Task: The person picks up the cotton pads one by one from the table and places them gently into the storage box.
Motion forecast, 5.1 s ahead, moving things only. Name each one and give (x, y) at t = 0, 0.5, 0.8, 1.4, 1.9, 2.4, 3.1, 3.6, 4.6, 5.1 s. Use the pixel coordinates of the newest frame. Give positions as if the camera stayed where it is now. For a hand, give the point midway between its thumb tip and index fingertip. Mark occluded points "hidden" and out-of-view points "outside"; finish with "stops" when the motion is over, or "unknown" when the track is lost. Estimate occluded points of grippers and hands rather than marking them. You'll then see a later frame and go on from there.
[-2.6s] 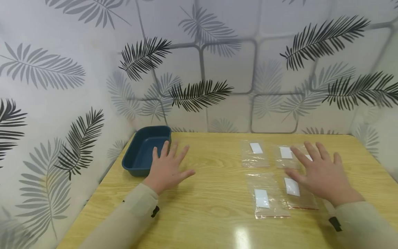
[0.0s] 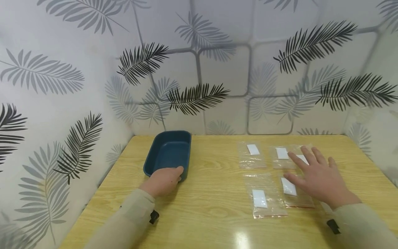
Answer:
dark blue storage box: (169, 154) (191, 157) (202, 159) (216, 166) (219, 170) stops
left hand: (183, 174) (204, 179) (214, 182) (229, 190) (223, 166) (198, 154) stops
right hand: (280, 161) (278, 162) (278, 162) (276, 162) (276, 163) (273, 163) (254, 187) (254, 194) (254, 192) (254, 190)

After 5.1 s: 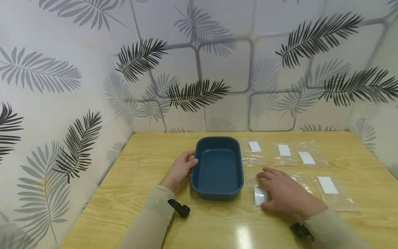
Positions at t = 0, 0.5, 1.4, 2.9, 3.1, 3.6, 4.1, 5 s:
cotton pad in clear zip bag: (262, 194) (263, 189) (261, 170) (221, 177) stops
right hand: (255, 188) (258, 185) (254, 167) (221, 152) (225, 151) (243, 145) (251, 143) (253, 149)

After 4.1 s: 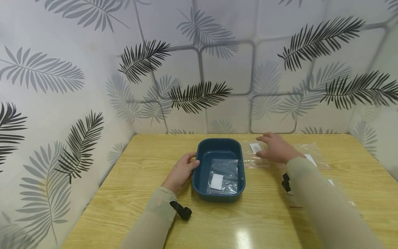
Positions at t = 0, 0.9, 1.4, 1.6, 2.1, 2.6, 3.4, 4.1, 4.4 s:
cotton pad in clear zip bag: (255, 154) (256, 158) (258, 162) (259, 164) (260, 166) (260, 168) (260, 155) (227, 157) (223, 159)
right hand: (253, 145) (254, 151) (255, 156) (256, 158) (257, 161) (260, 163) (258, 151) (231, 152) (227, 154)

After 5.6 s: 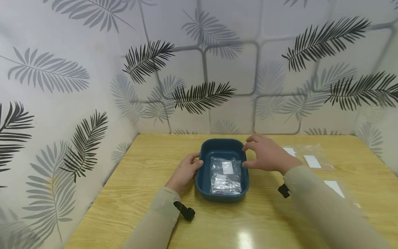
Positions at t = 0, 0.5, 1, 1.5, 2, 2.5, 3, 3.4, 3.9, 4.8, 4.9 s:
cotton pad in clear zip bag: (307, 193) (307, 193) (307, 193) (307, 193) (308, 193) (307, 193) (307, 191) (302, 186) (285, 177) (245, 164) (239, 163)
right hand: (240, 155) (258, 161) (284, 173) (299, 184) (296, 188) (296, 187) (296, 186) (292, 181) (275, 172) (241, 158) (236, 158)

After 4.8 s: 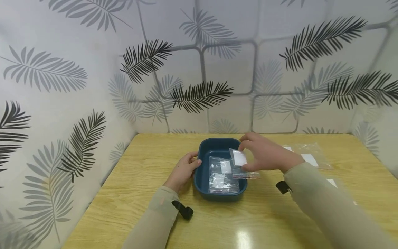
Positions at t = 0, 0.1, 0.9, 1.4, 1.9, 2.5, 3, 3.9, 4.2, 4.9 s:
cotton pad in clear zip bag: (243, 163) (237, 162) (222, 163) (224, 174) stops
cotton pad in clear zip bag: (288, 149) (288, 149) (288, 149) (288, 149) (288, 149) (288, 149) (288, 149) (287, 156) stops
right hand: (239, 157) (234, 157) (220, 154) (224, 153) (237, 150) (264, 146) (281, 147) (280, 154) stops

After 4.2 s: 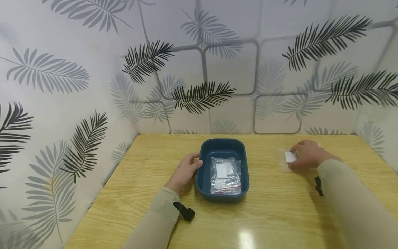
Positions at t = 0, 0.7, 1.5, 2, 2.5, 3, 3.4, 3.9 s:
cotton pad in clear zip bag: (290, 159) (290, 160) (282, 159) (269, 153) (246, 153) (231, 158) (226, 166) (226, 168)
right hand: (283, 157) (284, 158) (277, 155) (265, 150) (245, 150) (232, 154) (227, 152) (231, 151)

